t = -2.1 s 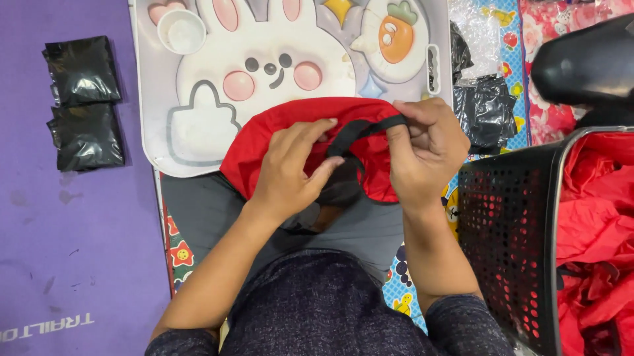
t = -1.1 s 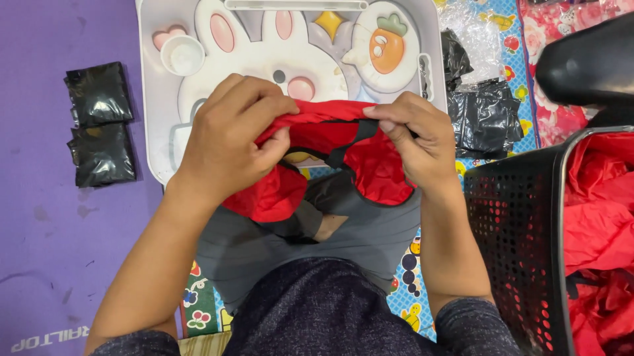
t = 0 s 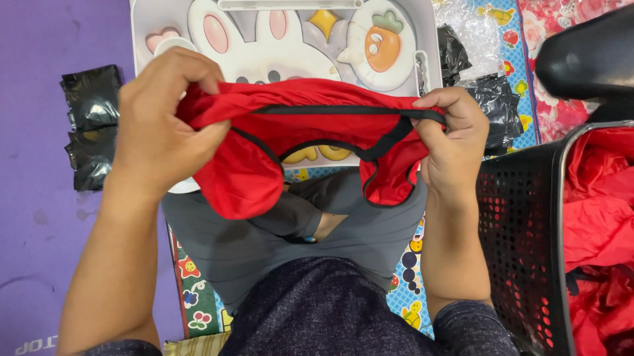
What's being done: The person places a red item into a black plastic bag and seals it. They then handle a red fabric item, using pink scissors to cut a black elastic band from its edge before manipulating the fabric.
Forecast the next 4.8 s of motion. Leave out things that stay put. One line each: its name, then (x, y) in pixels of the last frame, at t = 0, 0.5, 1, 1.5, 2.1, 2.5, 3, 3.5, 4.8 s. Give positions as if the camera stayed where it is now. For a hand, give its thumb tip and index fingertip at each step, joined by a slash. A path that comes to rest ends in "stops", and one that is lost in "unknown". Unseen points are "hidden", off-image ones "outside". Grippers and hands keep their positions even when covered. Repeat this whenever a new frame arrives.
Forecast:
red fabric cover with black elastic trim: (302, 127) (277, 105) (256, 110) (253, 109) (253, 108) (252, 110) (251, 109) (251, 107) (259, 106)
left hand: (219, 110)/(211, 92) (224, 109)/(193, 50) (324, 126)/(325, 123) (311, 132)/(311, 134) (300, 131)/(303, 133) (300, 127)/(301, 132) (309, 128)/(308, 132) stops
right hand: (421, 125)/(422, 107) (363, 136)/(362, 121) (353, 135)/(348, 125) (336, 140)/(335, 128) (345, 133)/(350, 128) (338, 127)/(340, 120) (331, 124)/(330, 125) (343, 121)/(342, 125) (350, 126)/(349, 131)

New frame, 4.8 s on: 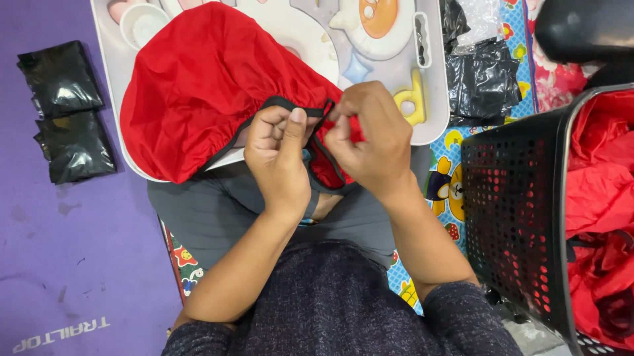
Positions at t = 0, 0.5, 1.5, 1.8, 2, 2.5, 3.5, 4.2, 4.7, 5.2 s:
red fabric cover with black elastic trim: (236, 87) (244, 82) (252, 84) (250, 84) (249, 86) (246, 85) (244, 83) (243, 83) (239, 79) (255, 85)
left hand: (298, 109)/(297, 113) (300, 103)/(297, 108) (307, 106)/(302, 105) (310, 113)/(304, 112) (318, 113)/(308, 110) (309, 111)/(303, 109) (318, 113)/(308, 111) (304, 108)/(297, 106) (314, 108)/(306, 108) (288, 105)/(279, 104)
right hand: (343, 108)/(342, 115) (348, 115)/(350, 108) (345, 113)/(346, 108) (342, 110)/(340, 108) (339, 106)/(336, 104) (351, 105)/(349, 110) (330, 103)/(333, 103) (337, 105)/(334, 107) (329, 94)/(334, 103) (375, 136)/(378, 131)

